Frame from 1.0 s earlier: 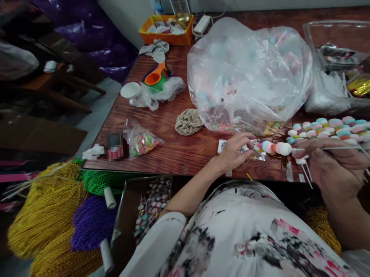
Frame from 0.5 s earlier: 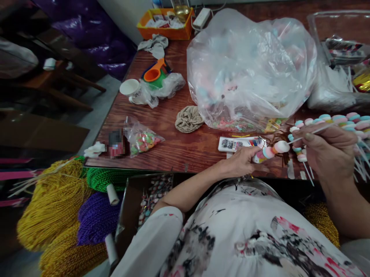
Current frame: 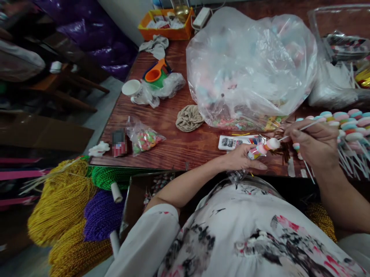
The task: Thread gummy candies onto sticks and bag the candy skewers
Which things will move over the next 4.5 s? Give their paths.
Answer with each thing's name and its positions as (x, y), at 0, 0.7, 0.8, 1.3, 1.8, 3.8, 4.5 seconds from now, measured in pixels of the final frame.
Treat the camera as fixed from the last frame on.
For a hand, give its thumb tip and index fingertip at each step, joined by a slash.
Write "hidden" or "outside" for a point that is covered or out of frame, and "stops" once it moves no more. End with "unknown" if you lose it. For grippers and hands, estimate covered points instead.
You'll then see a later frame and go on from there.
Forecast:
pastel candy skewer: (272, 145) (269, 149) (271, 147) (272, 151) (278, 151) (277, 156) (268, 155)
small clear printed candy bag: (253, 154) (255, 155) (256, 154) (250, 163) (251, 157) (247, 151) (252, 149)
left hand: (269, 171)/(269, 159) (274, 172)/(267, 161) (272, 173)/(264, 155) (258, 183)/(256, 169) (260, 165)/(256, 157) (252, 157)/(247, 153) (251, 152)/(250, 148)
right hand: (290, 132)/(289, 134) (278, 140)/(278, 142) (282, 135)/(282, 140) (290, 142)/(286, 142) (294, 139)/(294, 146) (294, 160)/(298, 159) (278, 160)/(283, 160)

